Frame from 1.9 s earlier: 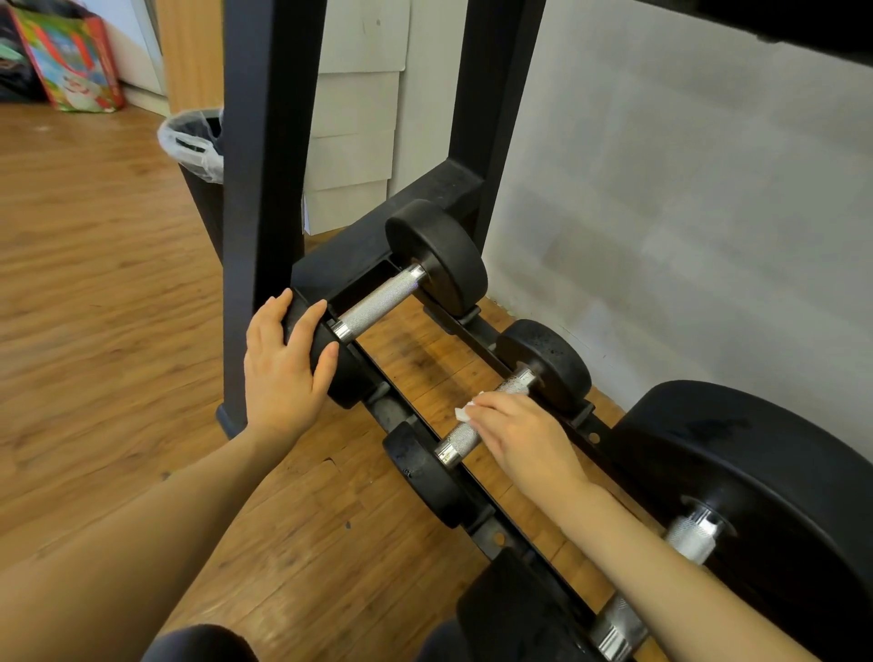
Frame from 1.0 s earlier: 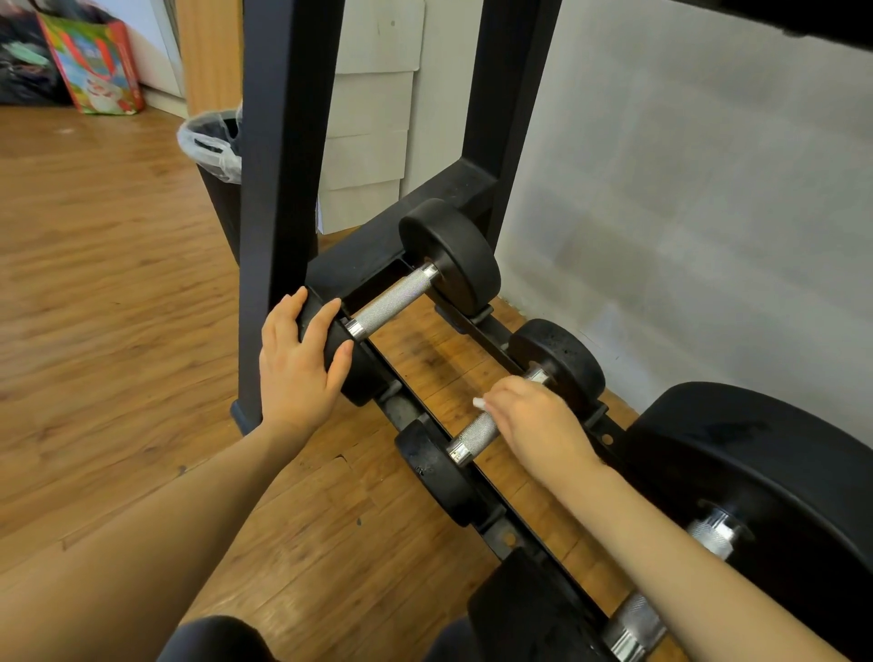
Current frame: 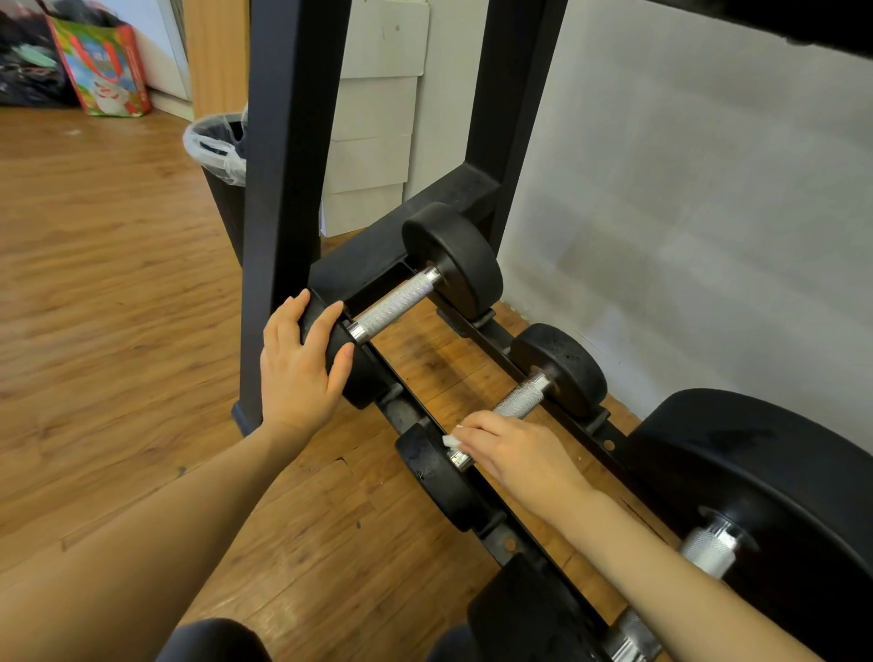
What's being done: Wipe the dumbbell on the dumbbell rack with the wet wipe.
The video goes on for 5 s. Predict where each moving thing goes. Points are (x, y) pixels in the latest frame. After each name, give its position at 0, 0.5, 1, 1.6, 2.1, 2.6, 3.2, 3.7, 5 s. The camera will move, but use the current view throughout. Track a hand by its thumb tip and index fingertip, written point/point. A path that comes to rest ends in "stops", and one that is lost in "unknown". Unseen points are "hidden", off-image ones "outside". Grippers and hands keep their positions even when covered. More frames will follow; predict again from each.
white wet wipe: (452, 441) (447, 443) (453, 438) (472, 429) (475, 429) (478, 422) (482, 421) (467, 445) (481, 433)
right hand: (467, 446)/(458, 436) (459, 451)/(455, 441) (460, 448)/(451, 435) (474, 449)/(466, 433) (477, 447)/(474, 436) (484, 449)/(480, 431) (487, 439)/(482, 421) (474, 453)/(467, 440) (483, 441)/(477, 435)

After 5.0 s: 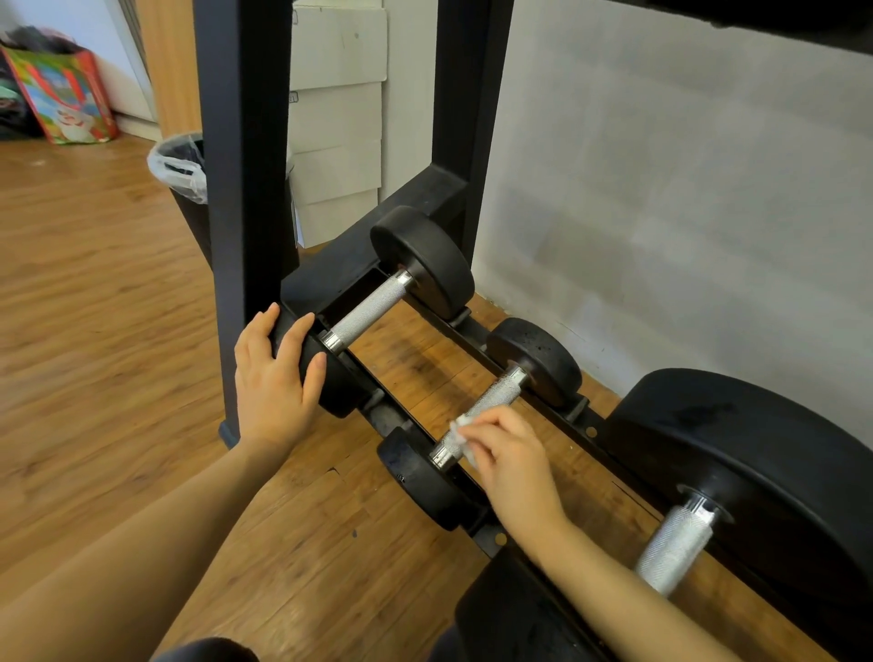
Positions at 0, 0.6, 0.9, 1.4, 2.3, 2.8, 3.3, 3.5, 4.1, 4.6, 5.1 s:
white wet wipe: (461, 431) (515, 365) (542, 346) (504, 327) (511, 345) (484, 380) (373, 464) (386, 473) (403, 408) (368, 287) (351, 300)
left hand: (318, 353)/(304, 316) (319, 354)/(305, 317) (319, 354)/(305, 317) (318, 355)/(304, 317) (317, 354)/(305, 318) (320, 354)/(306, 317) (320, 356)/(305, 316) (319, 356)/(305, 316) (319, 354)/(303, 314) (314, 361)/(297, 310) (301, 321)/(287, 296)
right hand: (464, 439)/(457, 434) (519, 381)/(515, 363) (544, 355)/(544, 338) (505, 320)/(508, 311) (524, 377)/(515, 336) (491, 397)/(481, 364) (376, 466)/(363, 452) (388, 482)/(373, 461) (414, 415)/(397, 393) (376, 284)/(371, 273) (360, 311)/(351, 289)

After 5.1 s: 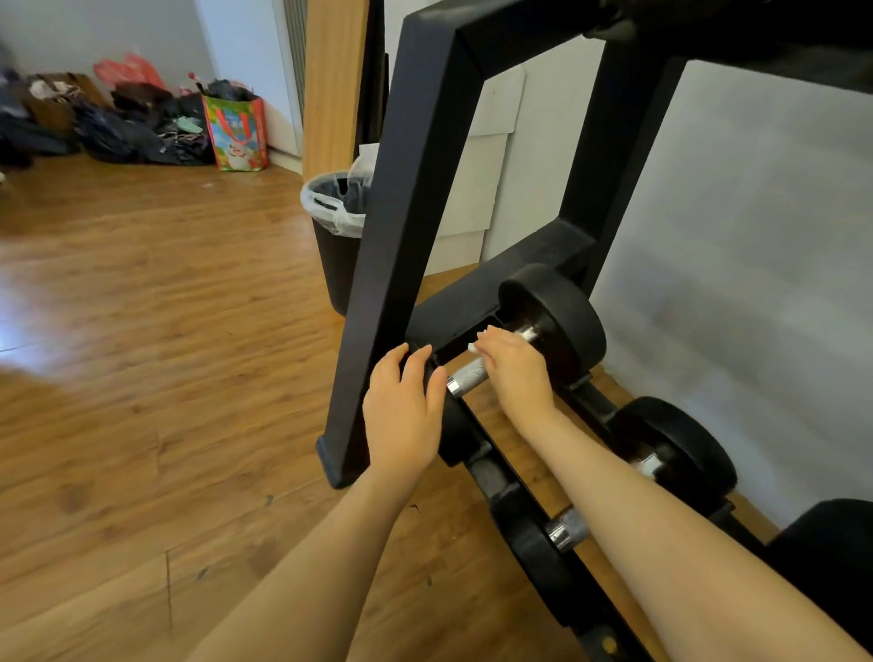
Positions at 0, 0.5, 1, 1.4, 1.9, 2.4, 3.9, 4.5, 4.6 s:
white wet wipe: (473, 348) (497, 332) (497, 330) hidden hidden hidden (520, 332) (523, 343) (521, 345)
left hand: (434, 367)/(421, 339) (439, 382)/(425, 347) (439, 385)/(430, 355) (438, 379)/(432, 354) stops
right hand: (481, 360)/(474, 337) (494, 364)/(499, 329) (481, 367)/(497, 323) (477, 364)/(494, 317) (474, 368)/(489, 321) (467, 371)/(481, 340) (520, 353)/(525, 331) (515, 360)/(529, 340) (509, 361)/(523, 343)

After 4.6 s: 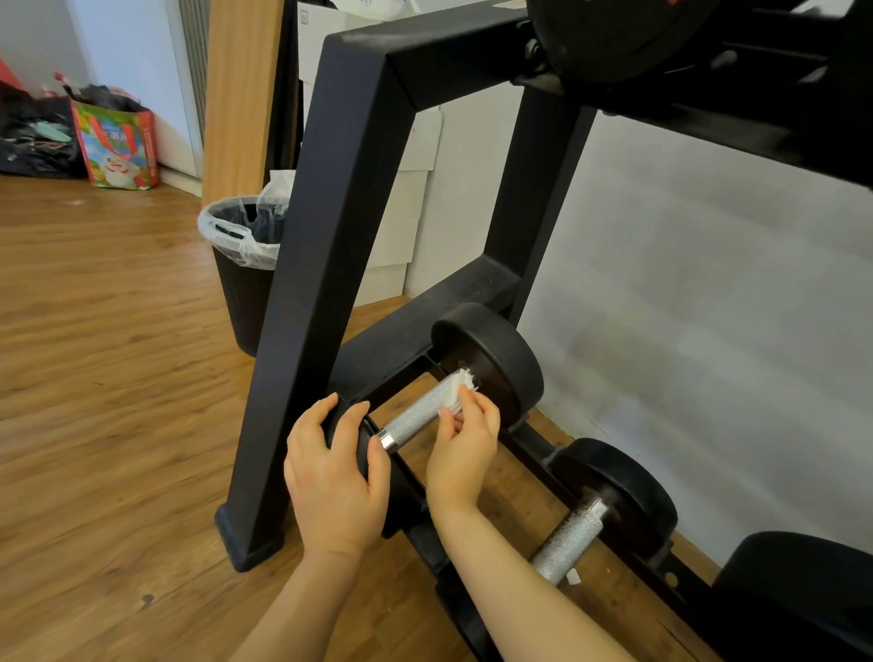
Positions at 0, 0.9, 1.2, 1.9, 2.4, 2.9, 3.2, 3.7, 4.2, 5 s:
white wet wipe: (458, 389) (462, 391) (453, 397) (438, 386) (431, 398) (414, 403) (413, 401) (410, 403) (393, 413) (399, 407)
right hand: (448, 407)/(460, 386) (457, 403)/(472, 382) (451, 403)/(466, 379) (437, 407)/(441, 383) (434, 424)/(432, 392) (428, 428)/(420, 394) (426, 423)/(415, 392) (418, 402)/(407, 386) (403, 419)/(388, 401) (410, 415)/(397, 394)

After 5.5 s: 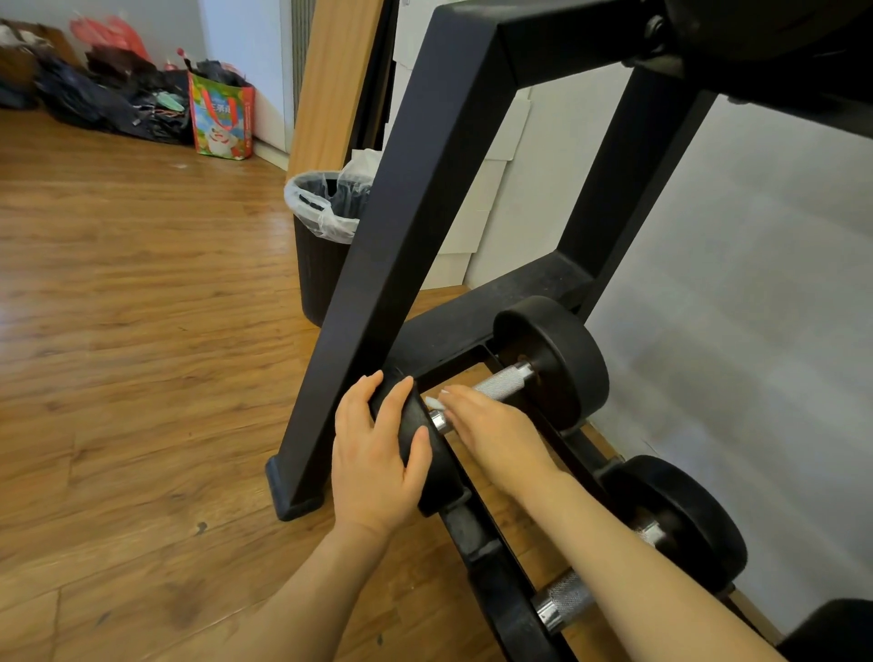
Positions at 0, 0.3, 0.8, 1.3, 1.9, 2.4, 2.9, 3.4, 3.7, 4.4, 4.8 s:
white wet wipe: (434, 404) (438, 400) (476, 387) (485, 384) (489, 382) (474, 392) (460, 401) (463, 397) (446, 394) (427, 409) (430, 407)
right hand: (449, 412)/(436, 382) (451, 412)/(439, 381) (477, 403)/(474, 388) (489, 396)/(490, 378) (493, 396)/(490, 381) (477, 409)/(474, 390) (464, 414)/(461, 397) (468, 411)/(463, 401) (450, 415)/(446, 396) (433, 409)/(421, 405) (442, 411)/(430, 395)

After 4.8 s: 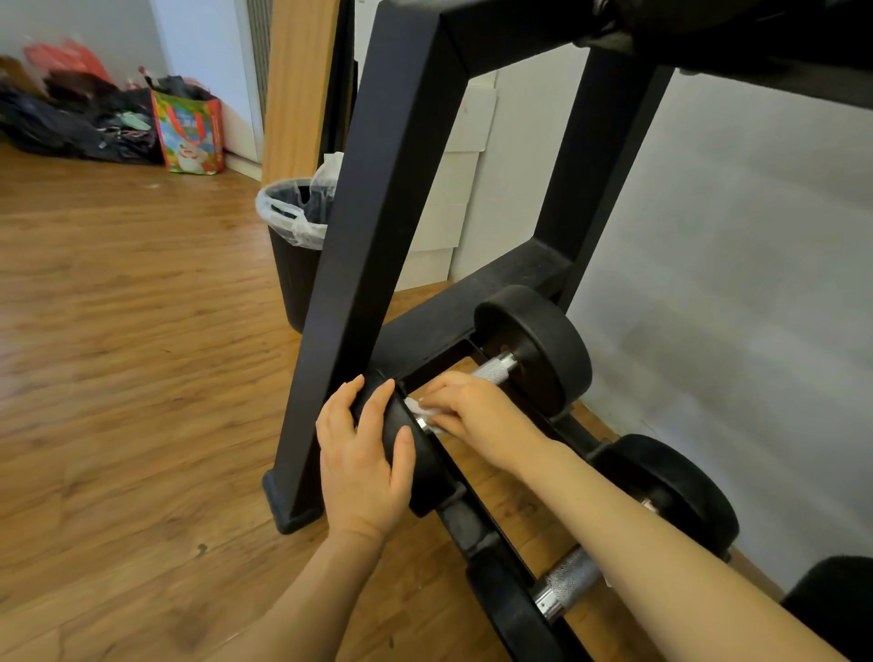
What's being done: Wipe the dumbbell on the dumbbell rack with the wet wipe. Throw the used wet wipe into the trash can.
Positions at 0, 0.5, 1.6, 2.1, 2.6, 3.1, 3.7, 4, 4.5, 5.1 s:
white wet wipe: (416, 407) (418, 410) (439, 404) (432, 410) (478, 378) (458, 390) (453, 390) (439, 402) (444, 362) (374, 239)
left hand: (404, 424)/(386, 381) (403, 423)/(385, 381) (403, 422)/(385, 382) (402, 423)/(385, 382) (404, 424)/(385, 381) (403, 423)/(385, 380) (403, 424)/(385, 381) (403, 425)/(385, 381) (352, 406)/(345, 377) (236, 207)/(236, 215)
right hand: (428, 410)/(415, 394) (427, 425)/(414, 402) (444, 424)/(435, 396) (440, 427)/(432, 405) (484, 392)/(479, 366) (462, 408)/(456, 383) (456, 412)/(450, 383) (444, 416)/(438, 396) (448, 383)/(441, 367) (377, 255)/(377, 243)

